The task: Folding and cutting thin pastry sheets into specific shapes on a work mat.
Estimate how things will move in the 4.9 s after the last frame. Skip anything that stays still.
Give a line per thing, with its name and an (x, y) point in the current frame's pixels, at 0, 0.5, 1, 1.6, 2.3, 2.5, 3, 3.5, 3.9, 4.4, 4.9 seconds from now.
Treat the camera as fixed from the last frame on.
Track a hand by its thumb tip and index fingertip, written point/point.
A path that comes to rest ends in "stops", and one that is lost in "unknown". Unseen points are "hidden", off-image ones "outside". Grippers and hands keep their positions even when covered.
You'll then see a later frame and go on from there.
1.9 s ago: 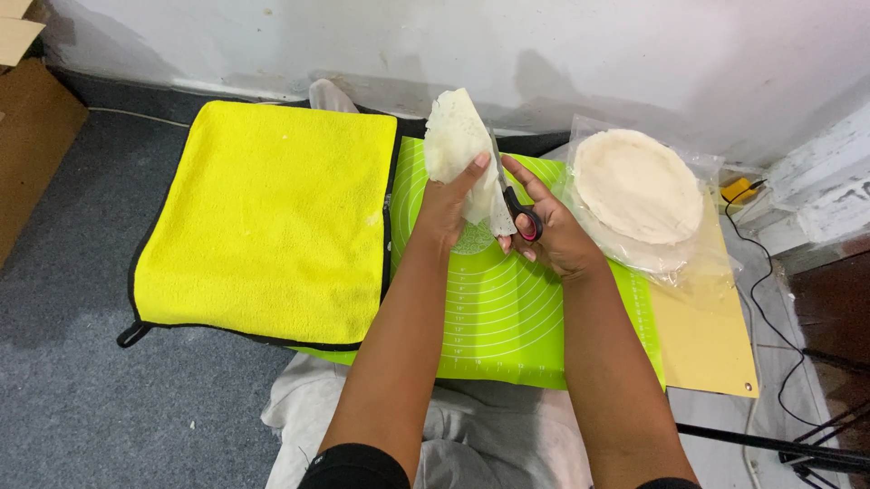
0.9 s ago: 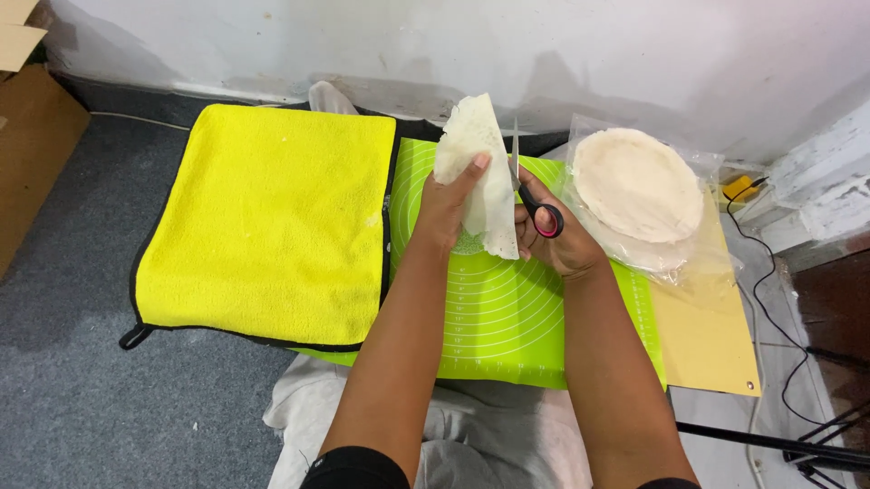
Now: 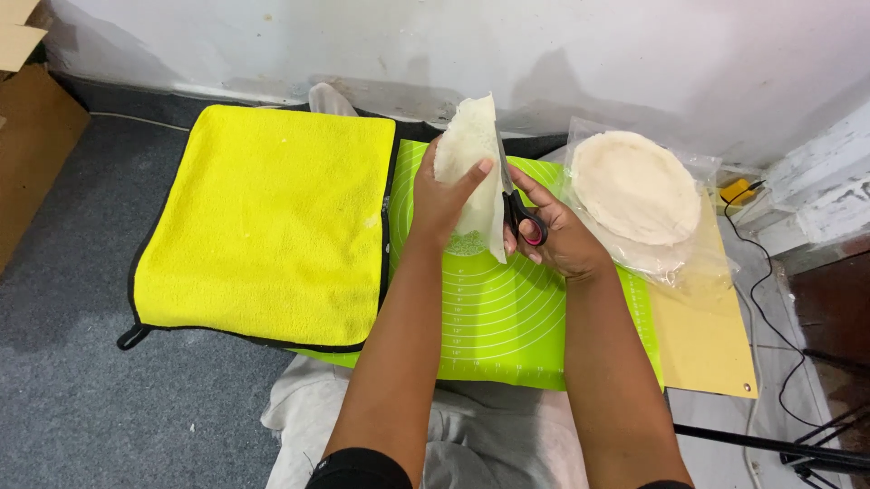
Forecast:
black and pink scissors: (511, 198) (508, 210) (512, 206) (513, 203) (513, 203) (517, 201) (523, 199) (521, 196) (516, 196) (522, 186) (491, 197)
thin pastry sheet: (474, 171) (469, 188) (472, 191) (475, 196) (477, 198) (480, 199) (484, 201) (489, 204) (487, 202) (467, 186) (430, 164)
left hand: (496, 164)/(455, 136) (466, 149)/(437, 116) (479, 156)/(468, 164) (485, 160)/(475, 167) (489, 165)/(479, 168) (492, 165)/(483, 170) (490, 163)/(485, 172) (499, 172)/(494, 176) (495, 171)/(493, 177) (441, 144)/(444, 154) (400, 149)/(392, 140)
right hand: (520, 224)/(510, 166) (517, 239)/(498, 183) (531, 234)/(497, 175) (530, 232)/(503, 169) (520, 233)/(505, 165) (532, 231)/(507, 167) (552, 218)/(510, 167) (541, 219)/(514, 161) (524, 226)/(514, 157) (527, 213)/(527, 155) (495, 231)/(496, 191)

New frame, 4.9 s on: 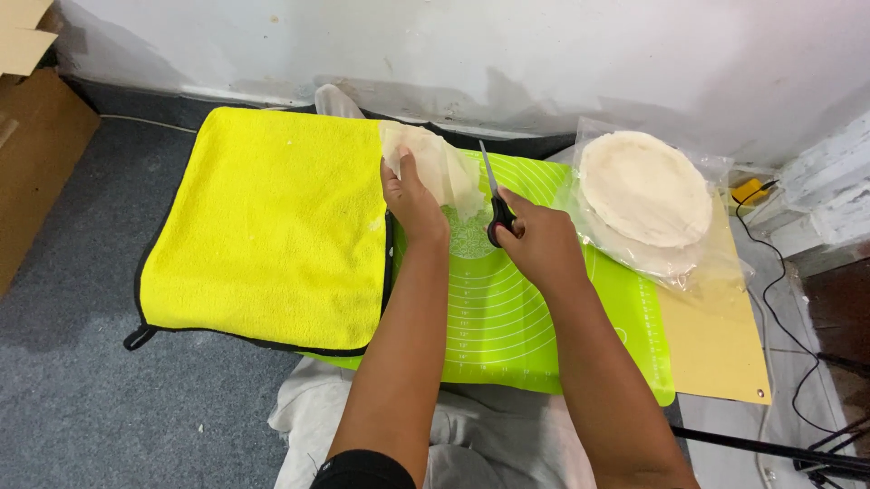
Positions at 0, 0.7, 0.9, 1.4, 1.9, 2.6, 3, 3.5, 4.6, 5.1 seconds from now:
black and pink scissors: (496, 200) (545, 266) stops
thin pastry sheet: (435, 166) (469, 155) (473, 165) (484, 212) (483, 215) (501, 207) (504, 205) (506, 217) (485, 166) (488, 170)
left hand: (405, 151)/(396, 141) (453, 149)/(455, 137) (459, 151)/(462, 151) (445, 145)/(420, 118) (438, 146)/(428, 127) (497, 170)/(499, 172) (505, 187)/(509, 156) (484, 176)/(503, 149) (470, 174)/(459, 151) (471, 168)/(473, 148)
right hand: (500, 232)/(501, 192) (514, 179)/(524, 142) (490, 190)/(500, 154) (512, 206)/(511, 176) (490, 233)/(502, 196) (518, 187)/(527, 179) (564, 174)/(558, 157) (543, 185)/(535, 160) (528, 207)/(512, 174) (520, 201)/(503, 197)

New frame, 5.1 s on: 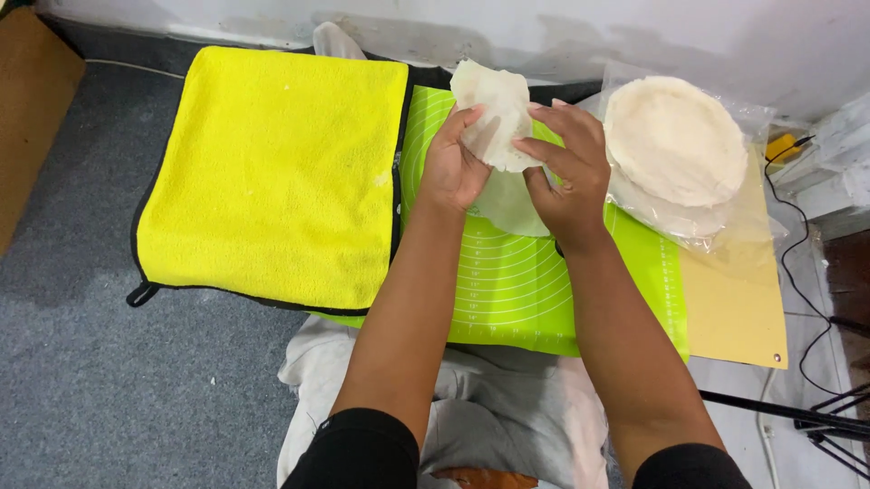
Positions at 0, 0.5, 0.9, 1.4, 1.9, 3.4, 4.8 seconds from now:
thin pastry sheet: (495, 115) (499, 113) (531, 120) (535, 119) (530, 114) (525, 106) (514, 123)
left hand: (476, 114)/(478, 91) (432, 90)/(492, 83) (441, 92)/(527, 79) (462, 104)/(534, 101) (457, 99)/(531, 98) (493, 113)/(505, 81) (487, 119)/(489, 102)
right hand: (531, 150)/(511, 145) (510, 179)/(501, 161) (530, 145)/(532, 135) (521, 138)/(542, 114) (522, 138)/(521, 135) (521, 149)/(517, 141) (532, 145)/(539, 140)

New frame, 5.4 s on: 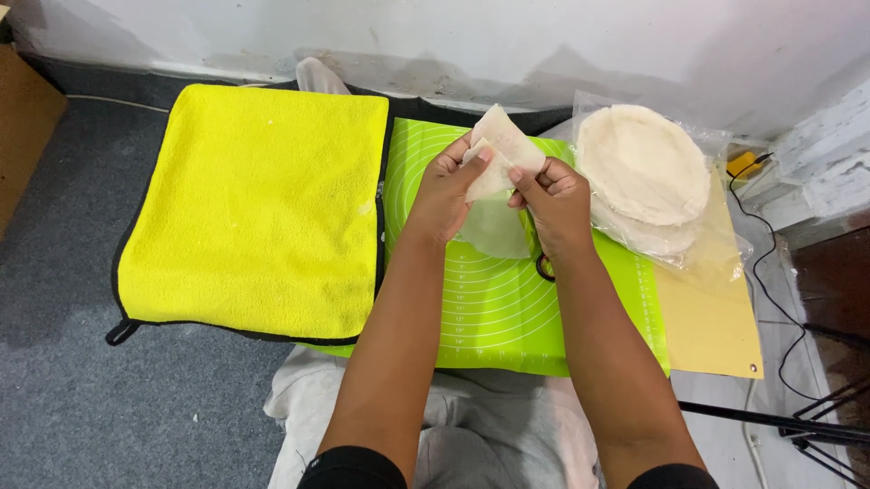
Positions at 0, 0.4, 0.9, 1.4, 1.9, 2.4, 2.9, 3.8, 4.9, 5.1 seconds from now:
thin pastry sheet: (500, 152) (498, 152) (502, 152) (508, 155) (506, 150) (530, 152) (506, 160) (495, 160) (488, 155) (492, 151)
left hand: (483, 153)/(481, 130) (483, 154)/(481, 131) (480, 149)/(482, 124) (500, 168)/(495, 152) (496, 165)/(496, 149) (496, 178)/(498, 149) (480, 167)/(485, 151) (475, 157)/(477, 149) (467, 144)/(475, 128) (489, 164)/(483, 133)
right hand: (515, 173)/(518, 170) (512, 174)/(516, 169) (511, 176)/(515, 170) (521, 169)/(527, 160) (524, 172)/(523, 161) (552, 159)/(558, 134) (548, 171)/(550, 134) (530, 166)/(526, 136) (502, 178)/(512, 175) (508, 176)/(515, 175)

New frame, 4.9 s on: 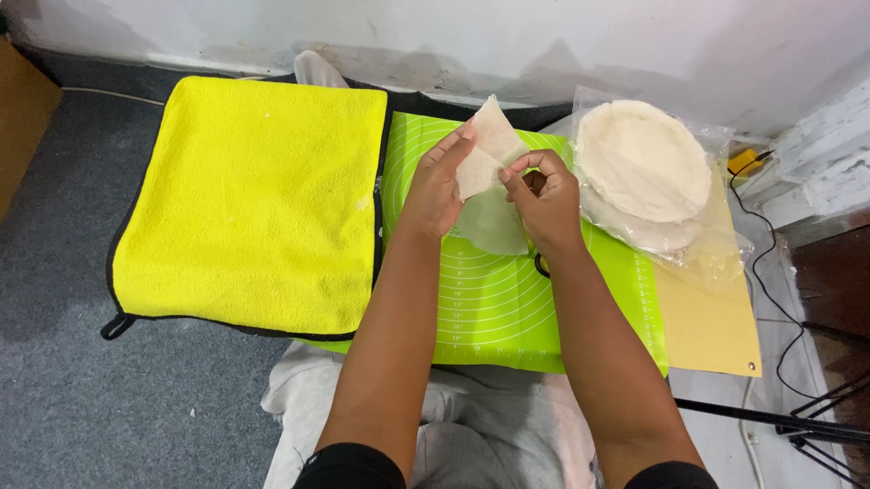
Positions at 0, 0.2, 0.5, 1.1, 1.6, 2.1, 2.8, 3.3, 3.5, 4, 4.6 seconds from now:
thin pastry sheet: (488, 148) (493, 144) (494, 138) (506, 145) (516, 147) (508, 144) (497, 146) (481, 150) (483, 148) (494, 151) (495, 170)
left hand: (467, 137)/(474, 121) (489, 158)/(483, 125) (484, 153)/(477, 115) (492, 157)/(488, 114) (492, 167)/(493, 128) (486, 159)/(488, 123) (474, 152)/(476, 126) (461, 148)/(460, 132) (439, 116)/(473, 114) (518, 163)/(495, 135) (508, 153)/(496, 138)
right hand: (502, 172)/(513, 168) (508, 170)/(516, 169) (516, 163)/(546, 151) (513, 170)/(516, 179) (489, 177)/(489, 187) (486, 186)/(487, 199) (530, 160)/(519, 161) (503, 163)/(497, 154) (508, 163)/(503, 158) (521, 161)/(521, 155) (517, 167)/(511, 167)

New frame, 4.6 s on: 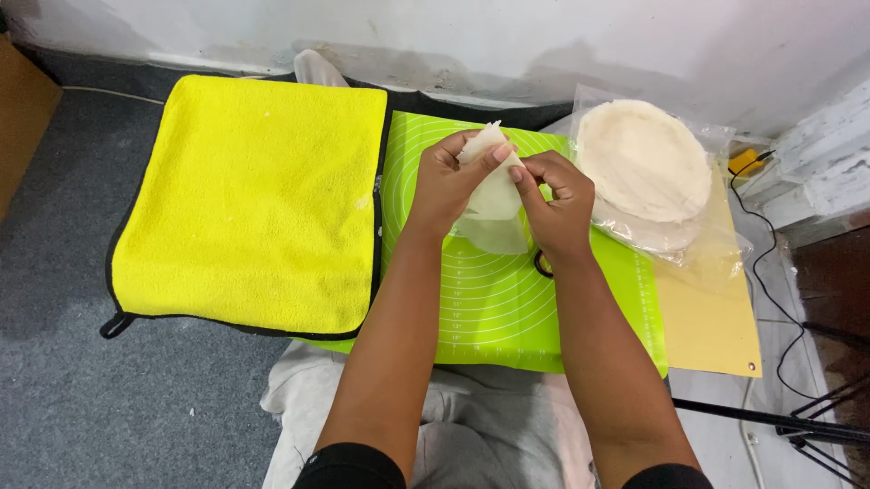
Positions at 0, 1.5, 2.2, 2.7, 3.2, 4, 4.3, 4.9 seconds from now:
black and pink scissors: (540, 259) (540, 259) (529, 229) (519, 217) (494, 158) (507, 174) stops
thin pastry sheet: (493, 170) (475, 156) (466, 151) (458, 151) (440, 155) (459, 157) (464, 159) (467, 161)
left hand: (506, 152)/(495, 138) (458, 123)/(453, 118) (442, 118)/(441, 116) (428, 114)/(427, 112) (419, 118)/(426, 116) (432, 118)/(434, 114) (439, 122)/(439, 117) (439, 125)/(437, 119)
right hand: (515, 166)/(509, 167) (525, 183)/(519, 183) (540, 253)/(547, 232) (539, 235)/(528, 209) (535, 185)/(485, 157) (546, 206)/(488, 143) (552, 204)/(491, 141) (540, 206)/(492, 144)

